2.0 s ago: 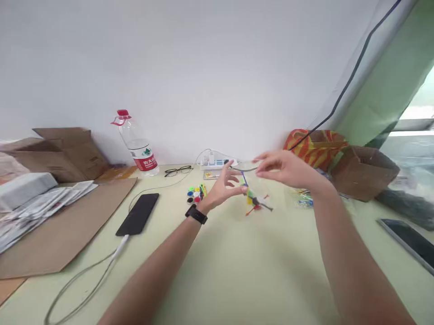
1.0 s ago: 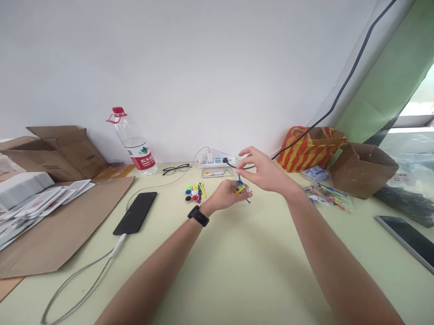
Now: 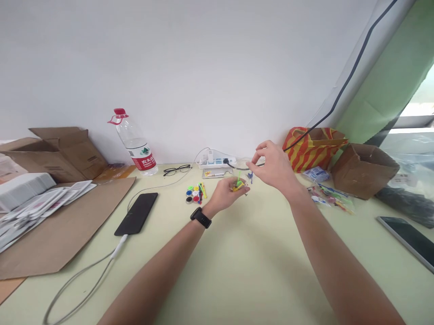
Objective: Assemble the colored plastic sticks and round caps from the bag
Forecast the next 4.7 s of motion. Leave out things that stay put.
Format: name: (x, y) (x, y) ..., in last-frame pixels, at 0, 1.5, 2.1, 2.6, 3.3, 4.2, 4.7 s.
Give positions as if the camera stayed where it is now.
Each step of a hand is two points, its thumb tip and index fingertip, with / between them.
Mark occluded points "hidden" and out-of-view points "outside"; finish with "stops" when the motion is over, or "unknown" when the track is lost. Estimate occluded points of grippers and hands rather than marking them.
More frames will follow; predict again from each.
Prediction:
clear bag of colored plastic pieces: (243, 181) (237, 186) (236, 189) (237, 189) (238, 181) (231, 202) (231, 202)
left hand: (251, 189)/(247, 189) (238, 172)/(240, 176) (234, 174)/(235, 177) (223, 166)/(226, 163) (228, 165)/(228, 162) (228, 181)/(226, 184) (222, 182)/(223, 181)
right hand: (248, 162)/(254, 166) (244, 168)/(243, 166) (243, 166)/(241, 168) (250, 164)/(243, 161) (246, 165)/(242, 158) (237, 183)/(236, 182) (241, 183)/(236, 179)

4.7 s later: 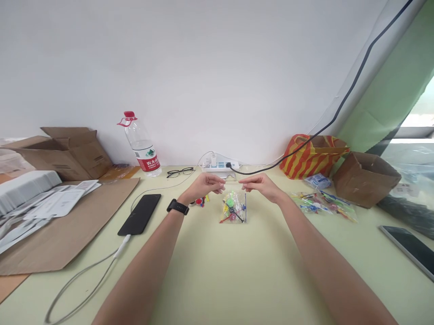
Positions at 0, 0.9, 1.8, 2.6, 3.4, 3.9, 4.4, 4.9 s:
clear bag of colored plastic pieces: (233, 206) (234, 203) (232, 199) (233, 198) (237, 198) (238, 197) (318, 179) (316, 199)
white round cap: hidden hidden hidden hidden hidden hidden (198, 196) (210, 203)
blue round cap: (192, 195) (192, 195) (192, 195) (192, 195) (192, 195) (192, 195) (192, 195) (202, 203)
left hand: (225, 186)/(226, 184) (229, 188)/(227, 184) (227, 183)/(228, 183) (225, 184)/(224, 183) (233, 186)/(233, 185) (224, 185)/(222, 186) (198, 175)/(196, 177) (210, 197)/(206, 184)
right hand: (244, 187)/(239, 183) (243, 188)/(238, 181) (243, 183)/(238, 182) (240, 185)/(235, 181) (235, 186)/(237, 192) (244, 184)/(244, 187) (314, 163)/(319, 164) (283, 181)/(284, 183)

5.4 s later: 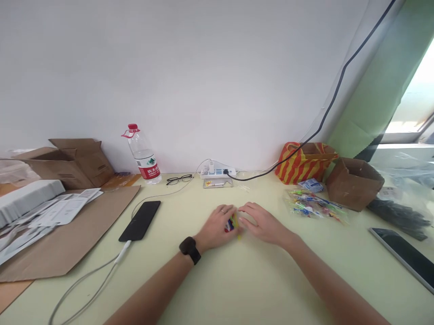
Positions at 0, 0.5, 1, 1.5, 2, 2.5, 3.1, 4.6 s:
white round cap: (220, 217) (234, 226) (233, 228) (233, 228) (234, 229) (229, 219) (232, 220) (235, 222)
blue round cap: (210, 217) (222, 226) stops
white plastic stick: hidden (235, 218) (239, 217) (249, 213) (245, 214) (242, 215) (228, 223) (235, 228)
yellow plastic stick: (237, 228) (255, 237) (261, 249) (262, 247) stops
blue plastic stick: (220, 218) (250, 240) (254, 240) (259, 241) (253, 239) stops
left hand: (242, 231)/(242, 213) (231, 229)/(232, 214) (219, 210)/(217, 203) (200, 202)/(185, 186) (234, 235)/(236, 227) (233, 221)/(231, 214) (237, 225)/(233, 215) (235, 227)/(235, 223)
right hand: (244, 220)/(238, 215) (244, 229)/(235, 218) (249, 226)/(241, 229) (249, 219)/(243, 214) (252, 209)/(248, 207) (245, 217)/(236, 213) (244, 224)/(233, 220) (245, 216)/(240, 211)

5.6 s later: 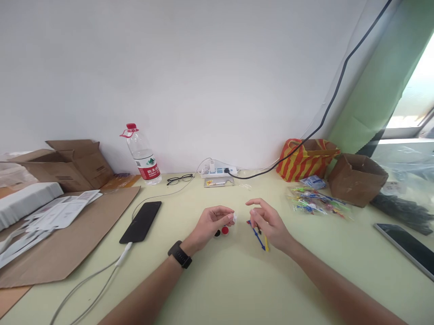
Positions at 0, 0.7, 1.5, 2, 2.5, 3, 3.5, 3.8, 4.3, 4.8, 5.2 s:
white round cap: (234, 218) (237, 223) (238, 220) (238, 218) (233, 213) (238, 218) (241, 219) (254, 206) (263, 207) stops
white plastic stick: (235, 220) (237, 230) (237, 224) (237, 220) (234, 218) (237, 225) (240, 225) (253, 211) (260, 207) stops
left hand: (234, 217)/(235, 216) (238, 220)/(238, 219) (237, 220)/(237, 218) (237, 220)/(237, 218) (234, 215)/(232, 211) (238, 221)/(238, 218) (241, 225)/(240, 215) (222, 211)/(227, 207) (224, 216)/(228, 213) (224, 216)/(228, 213) (222, 213)/(228, 210)
right hand: (251, 212)/(246, 208) (247, 224)/(245, 202) (244, 223)/(242, 210) (247, 220)/(245, 206) (259, 199)/(249, 206) (243, 220)/(244, 208) (243, 220)/(243, 206) (255, 206)/(250, 204) (267, 209)/(260, 201) (264, 208)/(264, 211) (264, 208)/(264, 208)

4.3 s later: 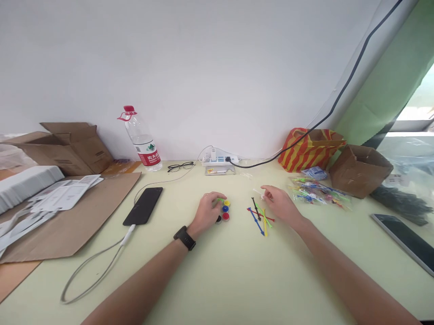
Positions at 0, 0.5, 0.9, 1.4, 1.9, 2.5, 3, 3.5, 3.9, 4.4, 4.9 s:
yellow round cap: (227, 203) (227, 203) (227, 203) (226, 203) (223, 197) (247, 220) (233, 202) (239, 208) (240, 213) (238, 208) (239, 207)
yellow plastic stick: (264, 224) (264, 224) (264, 224) (264, 224) (264, 229) (260, 204) (259, 193) (239, 205) (235, 209) (239, 210) (241, 209)
green plastic stick: (263, 216) (263, 216) (263, 216) hidden hidden (254, 210) (245, 217) stops
left hand: (224, 203)/(227, 200) (224, 203)/(228, 201) (221, 200)/(227, 197) (228, 205)/(230, 203) (225, 199)/(226, 197) (254, 224)/(254, 222) (238, 205)/(236, 201) (244, 216)/(245, 208) (242, 210)/(245, 212) (243, 211)/(245, 208) (244, 214)/(243, 205)
right hand: (265, 197)/(259, 190) (262, 197)/(262, 199) (263, 197)/(263, 196) (258, 211)/(261, 211) (267, 223)/(267, 220) (267, 216)/(266, 210) (266, 200)/(266, 198) (249, 207)/(246, 209) (249, 212)/(240, 214) (246, 211)/(242, 209) (245, 210)/(244, 205)

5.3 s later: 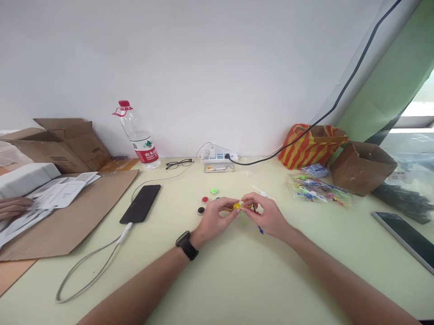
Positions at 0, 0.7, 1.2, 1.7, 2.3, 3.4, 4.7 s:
yellow plastic stick: (239, 206) (239, 209) (239, 210) (240, 207) (241, 209) (242, 210) (242, 215)
left hand: (241, 212)/(243, 204) (241, 215)/(238, 214) (239, 208)/(239, 203) (237, 205)/(236, 200) (241, 210)/(240, 205) stops
right hand: (244, 208)/(242, 204) (245, 208)/(241, 202) (253, 198)/(249, 183) (257, 192)/(249, 193) (244, 205)/(244, 196) stops

